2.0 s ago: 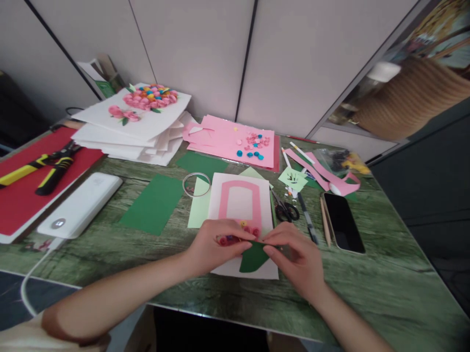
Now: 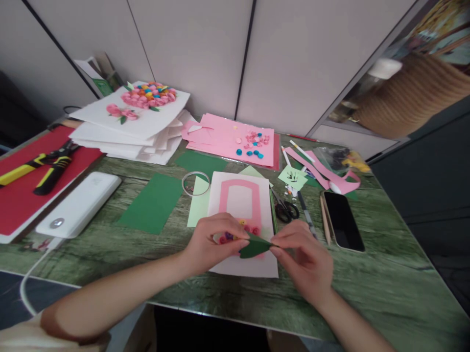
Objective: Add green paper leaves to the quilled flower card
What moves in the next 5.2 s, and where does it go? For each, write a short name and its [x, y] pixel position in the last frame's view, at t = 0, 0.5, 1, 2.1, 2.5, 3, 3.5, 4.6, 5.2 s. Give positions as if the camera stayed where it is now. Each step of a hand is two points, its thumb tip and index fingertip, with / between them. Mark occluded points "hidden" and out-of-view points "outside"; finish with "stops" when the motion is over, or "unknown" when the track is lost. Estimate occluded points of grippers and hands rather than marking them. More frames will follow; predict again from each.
folded dark green paper: [254, 246] [252, 231] [249, 231] [246, 234] [247, 236] [246, 234] [247, 239] [253, 252] [252, 256]
left hand: [247, 243]/[249, 241] [249, 253]/[253, 254] [248, 254]/[255, 255] [249, 261]/[253, 260] [249, 265]/[254, 263] [249, 264]/[254, 261] [251, 267]/[252, 267] [246, 244]/[245, 243] [246, 238]/[245, 239]
right hand: [273, 245]/[273, 247] [273, 237]/[266, 228] [272, 239]/[263, 227] [268, 237]/[263, 239] [268, 240]/[267, 246] [268, 239]/[269, 250] [270, 241]/[273, 252] [275, 247]/[274, 249] [277, 243]/[277, 249]

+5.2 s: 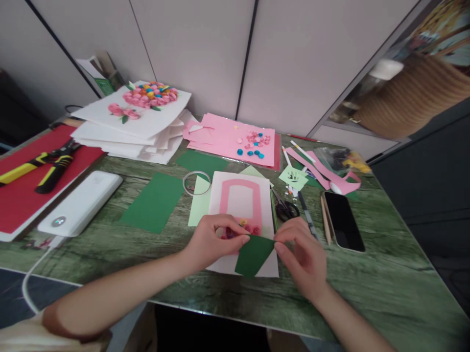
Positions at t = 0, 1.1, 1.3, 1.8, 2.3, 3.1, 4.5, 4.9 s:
folded dark green paper: [253, 255] [255, 247] [253, 246] [254, 244] [257, 240] [254, 235] [253, 236] [250, 232]
left hand: [248, 238]/[246, 238] [248, 233]/[245, 231] [248, 230]/[243, 229] [247, 227]/[242, 230] [251, 231]/[245, 229] [249, 231]/[240, 233] [246, 227]/[238, 233] [244, 224]/[234, 231]
right hand: [278, 243]/[277, 248] [265, 235]/[275, 246] [263, 237]/[273, 246] [260, 240]/[272, 253] [262, 239]/[273, 251] [261, 240]/[271, 254] [260, 254]/[270, 262] [259, 247]/[268, 255]

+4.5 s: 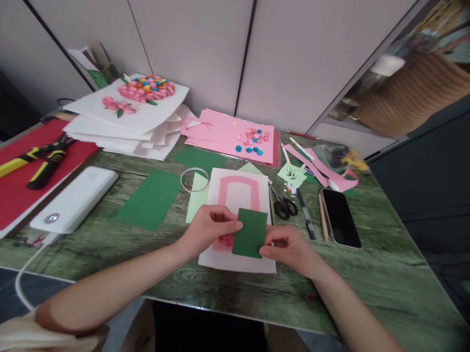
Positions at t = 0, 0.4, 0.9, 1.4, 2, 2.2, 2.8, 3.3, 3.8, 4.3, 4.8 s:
folded dark green paper: [250, 233] [248, 229] [248, 227] [259, 240] [245, 252] [244, 260] [252, 248] [255, 273] [253, 257] [255, 249] [261, 244]
left hand: [244, 224]/[236, 230] [242, 221]/[232, 228] [241, 219]/[233, 227] [253, 253]/[251, 243] [248, 232]/[237, 240] [248, 237]/[243, 245] [250, 235]/[245, 237] [252, 245]/[253, 244] [248, 230]/[248, 232] [250, 242]/[251, 237] [247, 231]/[248, 224]
right hand: [258, 251]/[268, 258] [256, 243]/[266, 252] [260, 240]/[267, 251] [274, 224]/[279, 235] [263, 236]/[269, 248] [261, 239]/[267, 249] [266, 234]/[274, 246] [271, 258]/[264, 259] [267, 244]/[264, 245] [262, 237]/[263, 245] [283, 225]/[271, 224]

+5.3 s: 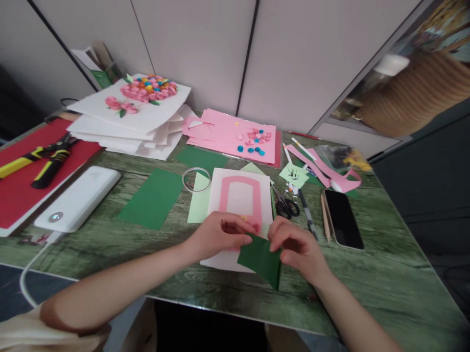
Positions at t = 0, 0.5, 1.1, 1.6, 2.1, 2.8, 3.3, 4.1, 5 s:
folded dark green paper: [261, 260] [260, 269] [261, 271] [256, 257] [261, 237] [257, 242] [257, 243] [259, 247] [255, 242]
left hand: [254, 242]/[255, 234] [256, 252]/[259, 243] [259, 265]/[261, 249] [256, 250]/[256, 243] [254, 240]/[250, 232] [252, 240]/[244, 235] [257, 251]/[258, 237] [253, 245]/[257, 237] [251, 235]/[248, 236]
right hand: [282, 258]/[273, 253] [278, 266]/[279, 266] [253, 250]/[254, 244] [265, 247]/[266, 235] [264, 242]/[268, 222] [266, 250]/[272, 234] [258, 253]/[260, 243] [265, 243]/[263, 240] [256, 247]/[256, 241]

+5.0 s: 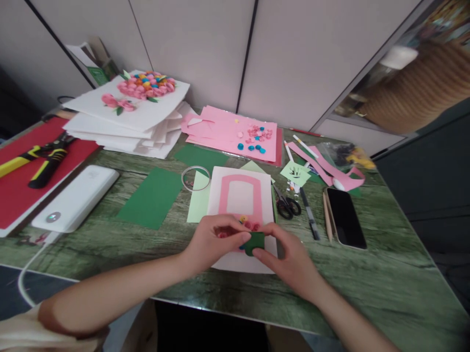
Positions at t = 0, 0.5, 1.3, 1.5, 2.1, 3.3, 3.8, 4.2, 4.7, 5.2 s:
left hand: [251, 236]/[248, 237] [254, 252]/[252, 242] [252, 241]/[256, 237] [254, 243]/[258, 237] [253, 245]/[257, 242] [254, 244]/[259, 242] [252, 238]/[254, 227] [253, 239]/[253, 223] [253, 241]/[253, 236] [254, 241]/[253, 235]
right hand: [256, 248]/[257, 242] [266, 236]/[268, 239] [270, 237]/[266, 235] [270, 238]/[267, 234] [262, 243]/[260, 243] [263, 243]/[260, 239] [264, 237]/[266, 237] [266, 232]/[267, 236] [269, 234]/[268, 233] [270, 230]/[274, 241]

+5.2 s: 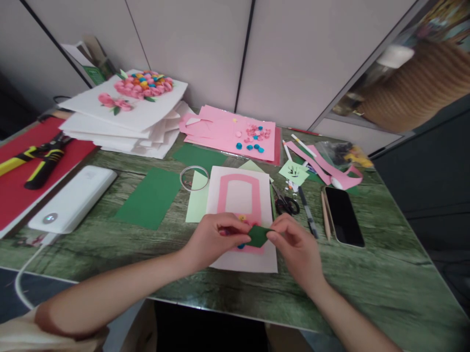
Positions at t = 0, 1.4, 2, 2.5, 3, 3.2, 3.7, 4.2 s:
folded dark green paper: [258, 237] [257, 238] [255, 231] [257, 235] [259, 240] [262, 247] [262, 250] [261, 243]
left hand: [252, 240]/[252, 235] [250, 245]/[262, 229] [249, 242]/[259, 222] [251, 250]/[261, 226] [252, 256]/[264, 231] [252, 259]/[266, 235] [255, 266]/[269, 239] [253, 260]/[266, 232]
right hand: [268, 229]/[272, 239] [261, 231]/[271, 249] [261, 233]/[272, 251] [262, 240]/[265, 255] [265, 236]/[268, 254] [269, 235]/[275, 256] [273, 234]/[280, 255] [267, 236]/[272, 254]

